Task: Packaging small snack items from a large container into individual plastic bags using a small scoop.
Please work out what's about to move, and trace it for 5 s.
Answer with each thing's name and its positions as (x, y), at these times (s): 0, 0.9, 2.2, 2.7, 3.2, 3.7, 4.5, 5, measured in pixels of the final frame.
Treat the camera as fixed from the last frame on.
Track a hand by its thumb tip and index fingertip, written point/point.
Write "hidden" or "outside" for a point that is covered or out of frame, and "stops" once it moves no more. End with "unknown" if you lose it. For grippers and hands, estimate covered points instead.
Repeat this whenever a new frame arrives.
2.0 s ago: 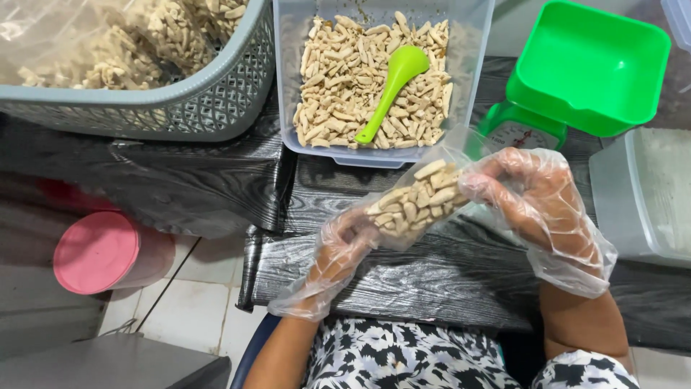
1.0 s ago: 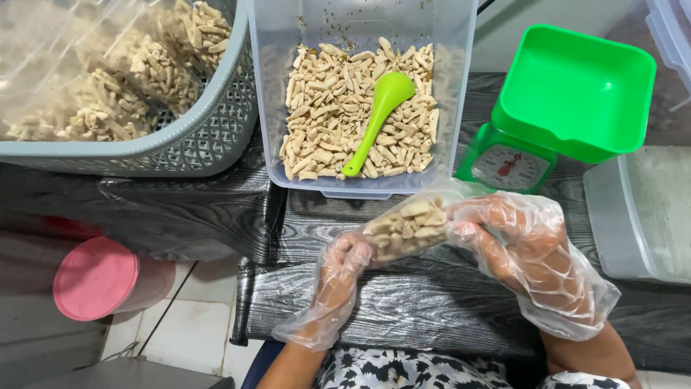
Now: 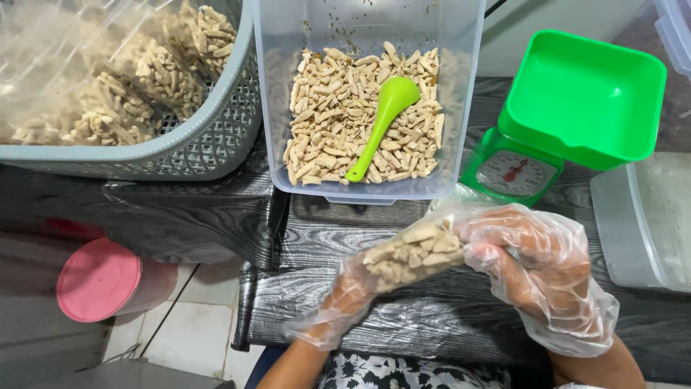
clear plastic bag filled with snack sticks: (415, 253) (400, 245) (532, 177) (628, 45) (629, 63) stops
left hand: (364, 261)/(388, 270) (377, 270)/(379, 233) (463, 192)/(498, 173) (631, 56)/outside (610, 68)/outside (598, 67)/outside (590, 45)/(604, 18) (591, 26)/(598, 28)
right hand: (474, 243)/(473, 242) (416, 267)/(408, 249) (582, 176)/(572, 145) outside outside outside outside outside

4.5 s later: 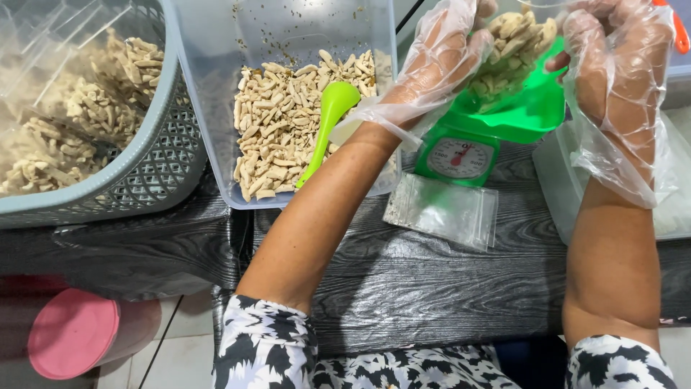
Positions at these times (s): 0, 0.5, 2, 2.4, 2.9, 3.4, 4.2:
clear plastic bag filled with snack sticks: (514, 51) (511, 50) (512, 52) (531, 65) (352, 237) (342, 247) (346, 250)
left hand: (482, 37)/(489, 12) (475, 21)/(481, 22) (478, 20)/(487, 17) (495, 48)/outside (374, 255)/(367, 212) (355, 251)/(353, 234) (333, 250)/(333, 242)
right hand: (573, 15)/(572, 23) (573, 11)/(574, 26) (578, 18)/(584, 23) (623, 20)/(594, 40) (389, 228)/(377, 217) (369, 243)/(375, 242) (363, 242)/(367, 242)

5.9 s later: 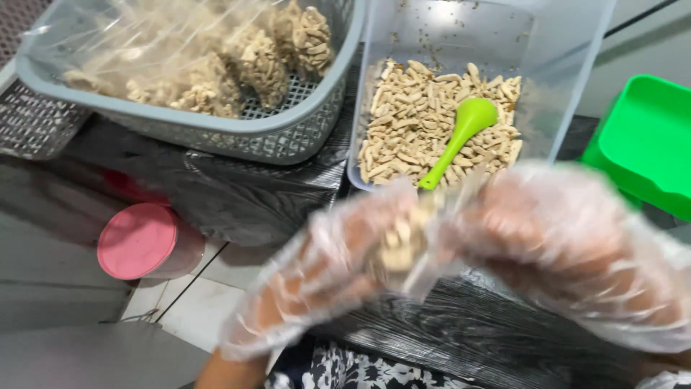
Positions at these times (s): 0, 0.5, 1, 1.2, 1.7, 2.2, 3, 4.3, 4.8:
clear plastic bag filled with snack sticks: (410, 238) (249, 49) (250, 82) (242, 66) (244, 68) (246, 63) hidden hidden hidden
empty clear plastic bag: hidden hidden hidden hidden hidden hidden (597, 251) (634, 275) (616, 285)
left hand: (408, 270)/(420, 190) (151, 75)/(212, 67) (246, 93)/(246, 95) (256, 105)/(254, 98) (244, 118)/(258, 110) (267, 117)/(272, 106) (515, 252)/(552, 244) (574, 316)/(603, 238) (532, 321)/(573, 263)
right hand: (383, 234)/(451, 266) (256, 21)/(254, 39) (233, 46)/(233, 47) (231, 47)/(224, 18) (383, 174)/(353, 150) (486, 233)/(468, 191) outside outside outside/(653, 260)

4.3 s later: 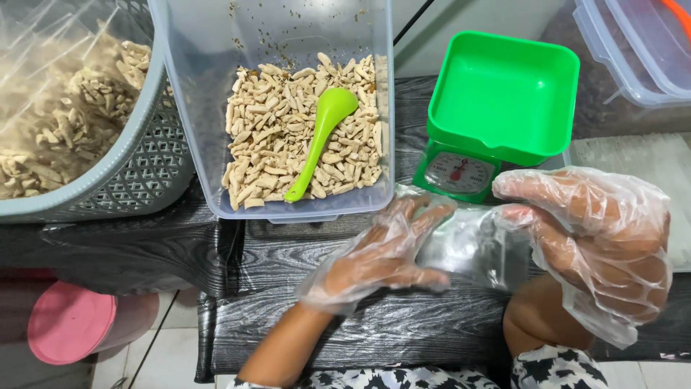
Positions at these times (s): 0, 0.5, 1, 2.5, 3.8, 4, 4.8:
lime green plastic scoop: (324, 132) (324, 132) (324, 132) (324, 132) (328, 111) (351, 118) (325, 125)
empty clear plastic bag: (466, 242) (419, 272) (377, 273) (359, 230) (211, 182) (224, 183) (233, 174)
left hand: (443, 289)/(447, 208) (379, 319)/(427, 240) (355, 309)/(407, 205) (378, 284)/(388, 176) (263, 206)/(200, 132) (266, 203)/(212, 136) (269, 195)/(222, 134)
right hand: (508, 214)/(506, 190) (482, 274)/(454, 234) (411, 247)/(386, 213) (388, 260)/(383, 257) (312, 152)/(306, 146) (349, 131)/(346, 135) (345, 129)/(331, 136)

